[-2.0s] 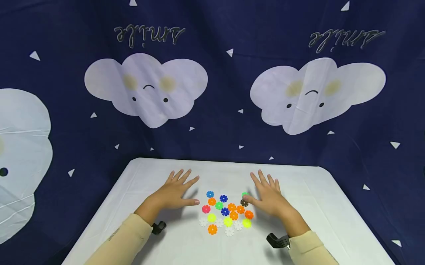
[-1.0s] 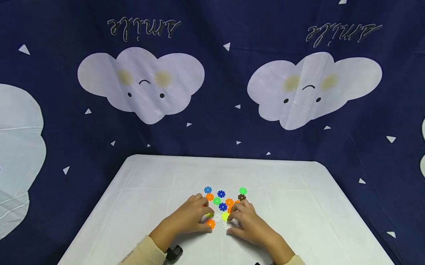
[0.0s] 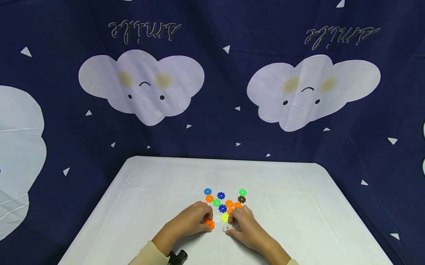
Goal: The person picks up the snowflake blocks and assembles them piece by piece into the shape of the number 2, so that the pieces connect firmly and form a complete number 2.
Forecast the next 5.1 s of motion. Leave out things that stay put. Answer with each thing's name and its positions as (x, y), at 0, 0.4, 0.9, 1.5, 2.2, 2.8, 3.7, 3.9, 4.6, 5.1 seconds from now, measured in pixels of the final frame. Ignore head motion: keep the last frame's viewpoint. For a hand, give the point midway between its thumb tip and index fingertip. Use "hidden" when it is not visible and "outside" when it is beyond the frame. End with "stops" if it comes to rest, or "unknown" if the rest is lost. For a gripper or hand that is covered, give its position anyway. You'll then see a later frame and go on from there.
orange snowflake block: (210, 224) (211, 225) (217, 213) (219, 213) (219, 217) (219, 217) (212, 215) stops
white snowflake block: (226, 227) (225, 227) (227, 213) (226, 216) (225, 218) (226, 216) (218, 212) stops
white snowflake block: (236, 222) (236, 222) (236, 222) (236, 222) (236, 222) (236, 222) (236, 222) (236, 221) (236, 220) (229, 216)
left hand: (211, 227) (214, 227) (218, 214) (220, 216) (221, 219) (227, 219) (220, 213) stops
right hand: (228, 229) (226, 227) (229, 214) (227, 215) (227, 217) (229, 214) (234, 222) (235, 222) (235, 221) (233, 216)

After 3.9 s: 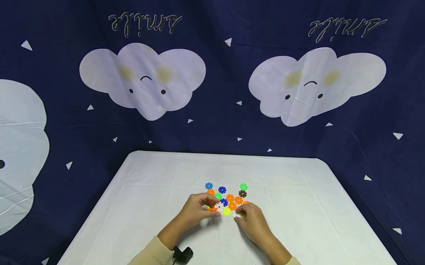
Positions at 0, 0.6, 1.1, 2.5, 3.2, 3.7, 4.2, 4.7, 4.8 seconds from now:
white snowflake block: (218, 207) (218, 207) (220, 207) (222, 212) (222, 214) (220, 213) (219, 210) stops
white snowflake block: (237, 215) (236, 214) (230, 210) (226, 210) (226, 212) (225, 211) stops
right hand: (235, 216) (236, 216) (233, 211) (230, 212) (229, 214) (228, 214) (229, 209) (246, 202) (245, 206)

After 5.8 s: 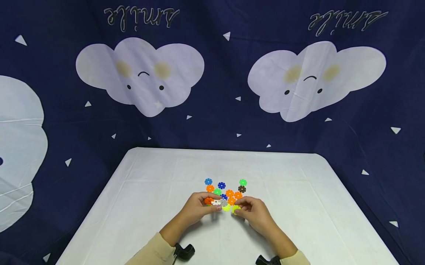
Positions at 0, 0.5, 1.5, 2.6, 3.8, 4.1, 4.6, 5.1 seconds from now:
white snowflake block: (224, 202) (224, 202) (223, 205) (222, 209) (215, 195) stops
yellow snowflake block: (236, 208) (230, 210) (229, 210) (229, 213) (221, 198) stops
right hand: (236, 209) (231, 208) (231, 207) (230, 208) (228, 210) (226, 211) (226, 215) (231, 210)

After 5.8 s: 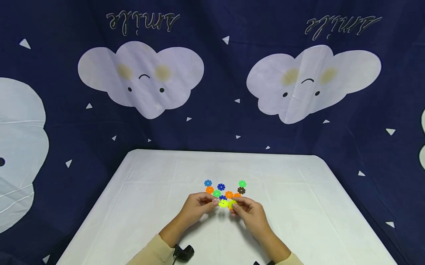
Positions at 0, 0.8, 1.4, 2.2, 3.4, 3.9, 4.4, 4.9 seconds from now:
yellow snowflake block: (223, 203) (223, 203) (222, 206) (224, 206) (215, 199) stops
yellow snowflake block: (231, 203) (230, 204) (228, 205) (230, 205) (221, 197) stops
right hand: (233, 204) (233, 204) (231, 206) (231, 206) (218, 217) (217, 219) (218, 219) (222, 216)

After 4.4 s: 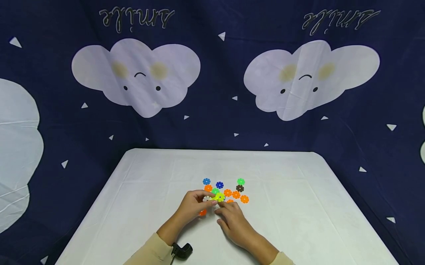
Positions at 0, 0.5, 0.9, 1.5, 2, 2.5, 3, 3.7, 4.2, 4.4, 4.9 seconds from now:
orange snowflake block: (203, 213) (203, 213) (203, 213) hidden hidden (205, 213) (202, 207) (198, 200) (197, 198) (197, 197) hidden
yellow snowflake block: (214, 198) (215, 199) (214, 199) (214, 198) (214, 202) (215, 206) (215, 208) (219, 194) (217, 194) (216, 195) (212, 201)
white snowflake block: (216, 211) (219, 212) (222, 208) (228, 202) (227, 204) (226, 207) (226, 209) (230, 201) (227, 202) (227, 202) (223, 205)
right hand: (216, 217) (220, 214) (224, 209) (230, 203) (229, 202) (228, 203) (227, 204) (232, 199) (230, 200) (229, 201) (226, 204)

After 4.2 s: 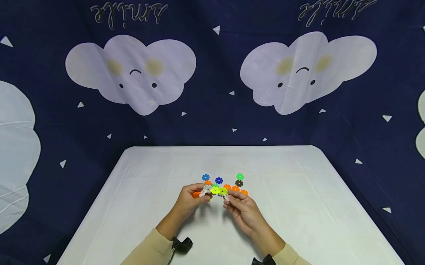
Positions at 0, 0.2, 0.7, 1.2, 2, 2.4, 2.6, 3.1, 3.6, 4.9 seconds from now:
orange snowflake block: (196, 194) (196, 193) hidden hidden (199, 204) (199, 204) (199, 205) (199, 206) (199, 208) (198, 218)
yellow snowflake block: (222, 191) (222, 192) (217, 197) (215, 194) (215, 191) (215, 191) (214, 191) (214, 194) (215, 195) (210, 197)
white snowflake block: (226, 197) (225, 198) (222, 200) (220, 197) (220, 194) (220, 194) (219, 194) (219, 196) (219, 197) (218, 201)
left hand: (211, 193) (211, 193) (215, 197) (214, 196) (213, 193) (213, 193) (212, 193) (213, 194) (214, 195) (220, 202)
right hand: (229, 196) (228, 196) (225, 199) (245, 186) (231, 205) (232, 203) (232, 200) (229, 199) (228, 199) (224, 203)

